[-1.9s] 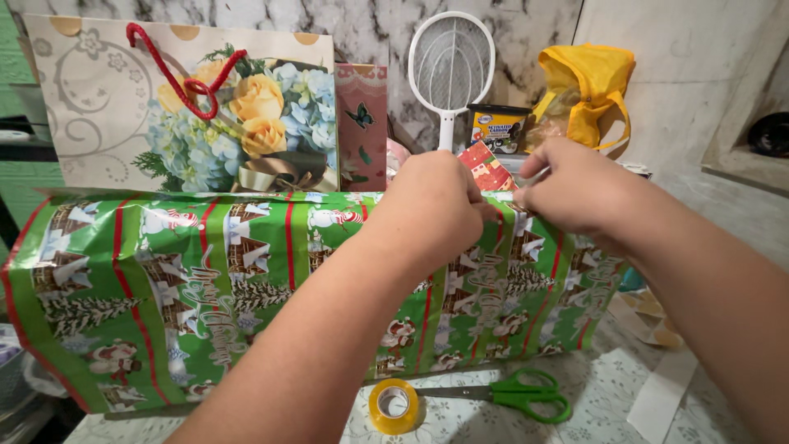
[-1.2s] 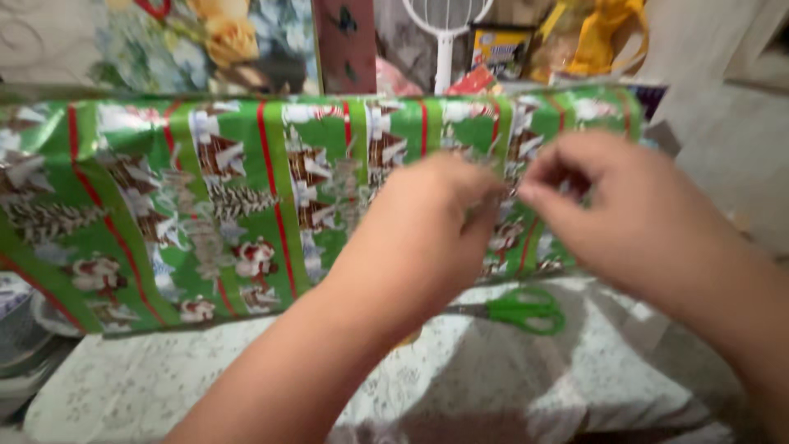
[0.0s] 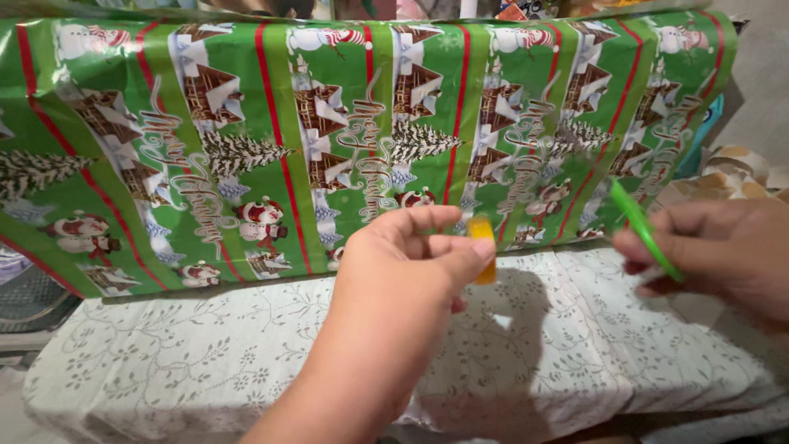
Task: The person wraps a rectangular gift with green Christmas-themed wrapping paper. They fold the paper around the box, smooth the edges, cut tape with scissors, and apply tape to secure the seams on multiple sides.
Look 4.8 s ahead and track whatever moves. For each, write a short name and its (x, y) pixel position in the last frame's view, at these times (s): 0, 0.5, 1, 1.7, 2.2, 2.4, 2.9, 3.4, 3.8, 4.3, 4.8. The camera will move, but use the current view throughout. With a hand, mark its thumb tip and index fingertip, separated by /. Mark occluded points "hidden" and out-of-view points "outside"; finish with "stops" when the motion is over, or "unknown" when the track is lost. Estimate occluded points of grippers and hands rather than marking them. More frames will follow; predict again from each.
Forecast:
yellow tape roll: (482, 249) (494, 232) (484, 232) (487, 249) (447, 253) (448, 260) (426, 283) hidden hidden hidden hidden
green-handled scissors: (623, 201) (533, 193) (506, 199) (527, 192) (634, 214) (614, 225) (575, 232) (532, 279) (518, 287) stops
piece of clear tape: hidden hidden hidden hidden hidden hidden (458, 190) (464, 263) (491, 255) (510, 177) (496, 175)
left hand: (488, 242)/(466, 215) (471, 211)/(474, 202) (451, 174)/(463, 208) (493, 207)/(464, 144) (462, 215)/(450, 138) (470, 222)/(462, 147) (461, 249)/(468, 163) (409, 299)/(479, 258) (456, 289)/(490, 236) (521, 232)/(499, 124) (507, 231)/(494, 132)
right hand: (627, 239)/(628, 253) (545, 250)/(517, 227) (519, 259)/(497, 254) (531, 249)/(506, 266) (681, 294)/(674, 246) (677, 292)/(668, 250) (630, 277)/(644, 255) (579, 302)/(568, 270) (549, 270)/(541, 243) (565, 172)/(524, 172) (529, 144)/(505, 151)

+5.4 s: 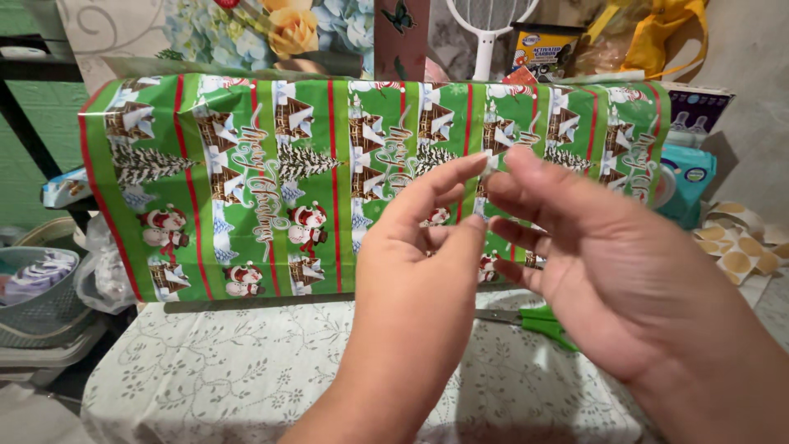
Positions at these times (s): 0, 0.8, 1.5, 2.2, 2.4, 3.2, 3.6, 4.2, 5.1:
box wrapped in green Christmas paper: (370, 187) (370, 187) (370, 187) (364, 195) (362, 193) (365, 194) (372, 195) (378, 200) (389, 197)
piece of clear tape: (486, 185) (427, 126) (336, 80) (276, 95) (274, 89) (278, 94) (285, 101) (299, 108) (299, 105)
left hand: (488, 217)/(490, 155) (401, 198)/(406, 129) (307, 73)/(297, 98) (247, 111)/(242, 103) (266, 106)/(242, 107) (259, 72)/(235, 91) (270, 92)/(233, 96) (290, 93)/(238, 88) (272, 112)/(231, 102)
right hand: (540, 165)/(517, 179) (471, 128)/(466, 133) (359, 40)/(363, 53) (280, 65)/(299, 81) (280, 74)/(296, 90) (282, 77)/(298, 86) (284, 88)/(300, 92) (294, 105)/(313, 101) (300, 92)/(334, 97)

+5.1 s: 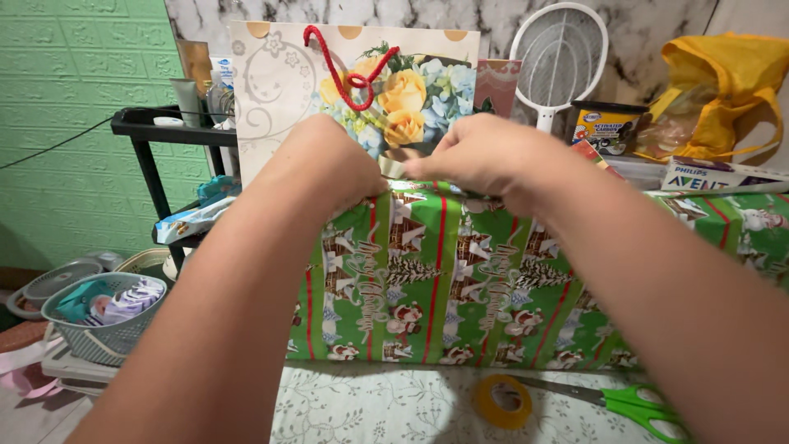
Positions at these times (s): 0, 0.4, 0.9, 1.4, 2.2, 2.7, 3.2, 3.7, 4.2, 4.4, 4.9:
box wrapped in green Christmas paper: (491, 274) (490, 275) (466, 271) (475, 278) (735, 193) (773, 90) outside (598, 241) (592, 269) (567, 294) (553, 316)
left hand: (382, 190)/(348, 179) (377, 192)/(345, 177) (367, 186)/(344, 174) (475, 191)/(469, 166) outside/(722, 103) (758, 57)/(715, 11) (655, 89)/outside (530, 242)/(529, 193) (482, 222)/(493, 209) (491, 260)/(490, 234) (475, 342)/(471, 317)
right hand: (411, 177)/(434, 179) (438, 180)/(444, 160) (561, 182)/(547, 182) (614, 197)/(595, 187) outside outside outside (699, 289)/(755, 195) (686, 316)/(720, 234) (670, 339)/(677, 303) (663, 364)/(648, 311)

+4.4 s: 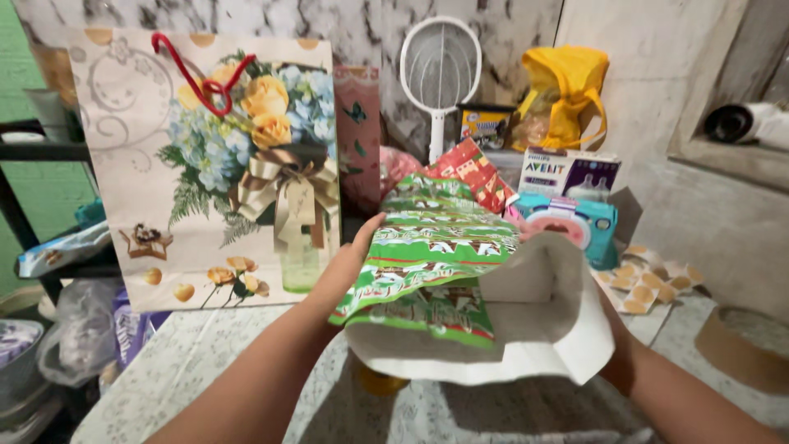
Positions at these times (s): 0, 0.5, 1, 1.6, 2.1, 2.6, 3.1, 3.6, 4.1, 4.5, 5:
box wrapped in green Christmas paper: (450, 265) (444, 289) (444, 290) (439, 290) (438, 285) (443, 284) (436, 281) (439, 292) (450, 279) stops
left hand: (381, 243)/(382, 221) (373, 319)/(372, 298) (358, 321)/(363, 310) (353, 323)/(357, 332) (379, 352)/(365, 327) (392, 348)/(410, 291) (398, 343)/(405, 293) (404, 332)/(398, 293) (402, 325)/(394, 293) (403, 325)/(370, 321) (386, 340)/(383, 340)
right hand: (517, 286)/(521, 257) (519, 309)/(511, 270) (539, 303)/(526, 285) (456, 416)/(438, 302) (482, 318)/(469, 304) (489, 320)/(485, 306) (477, 308)/(476, 287) (478, 344)/(472, 302) outside (498, 411)/(479, 400) (483, 389)/(503, 392)

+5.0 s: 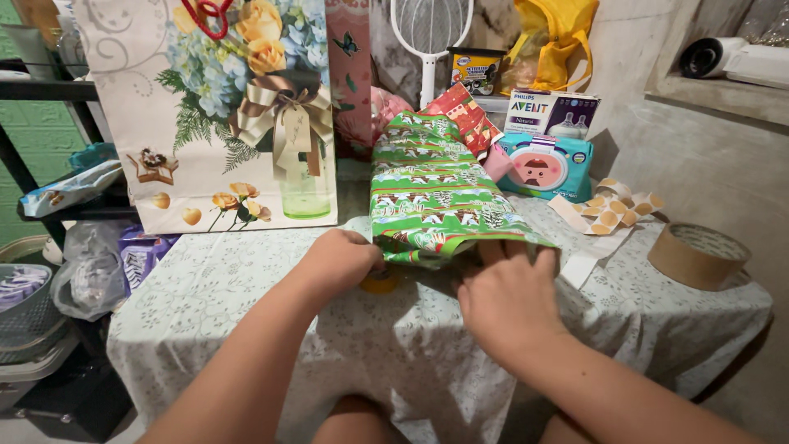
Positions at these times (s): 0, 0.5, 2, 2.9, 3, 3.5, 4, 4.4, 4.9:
box wrapped in green Christmas paper: (438, 197) (439, 201) (437, 188) (443, 183) (443, 183) (429, 180) (437, 186) stops
yellow tape roll: (380, 282) (395, 280) (389, 281) (337, 257) (333, 255) (316, 243) stops
green-handled scissors: hidden hidden hidden (366, 269) (352, 263) (396, 261) stops
left hand: (379, 259)/(376, 262) (397, 298)/(379, 281) (425, 245)/(385, 268) (363, 240)/(334, 257) (356, 243)/(326, 252) (401, 248)/(392, 206) (385, 231)/(401, 198) (399, 229)/(406, 202) (404, 222)/(404, 208)
right hand: (464, 293)/(482, 296) (459, 292)/(463, 254) (462, 281)/(480, 283) (380, 288)/(383, 280) (366, 281)/(366, 276) (492, 190)/(485, 180) (491, 223)/(502, 199) (518, 196)/(525, 196) (420, 275)/(418, 252)

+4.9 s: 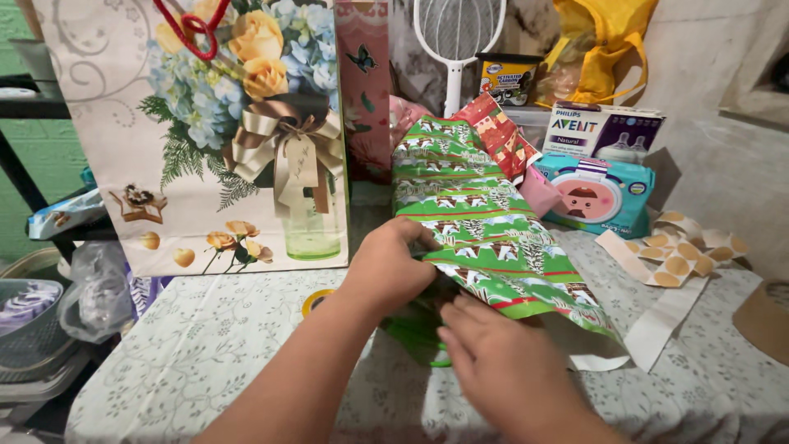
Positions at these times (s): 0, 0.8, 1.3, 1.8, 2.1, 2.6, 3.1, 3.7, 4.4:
box wrapped in green Christmas paper: (471, 228) (466, 225) (464, 221) (461, 216) (470, 216) (466, 218) (464, 220) (468, 225) (468, 229)
left hand: (429, 266)/(429, 249) (430, 295)/(435, 242) (452, 304)/(444, 243) (450, 281)/(435, 243) (452, 287)/(439, 243) (451, 290)/(440, 246) (446, 281)/(436, 241) (445, 292)/(442, 244) (454, 295)/(439, 243)
right hand: (447, 338)/(445, 306) (458, 308)/(474, 283) (482, 227)/(478, 251) (463, 306)/(460, 295) (497, 294)/(507, 282) (495, 312)/(514, 323) (477, 302)/(483, 285) (486, 306)/(488, 284) (485, 338)/(477, 318)

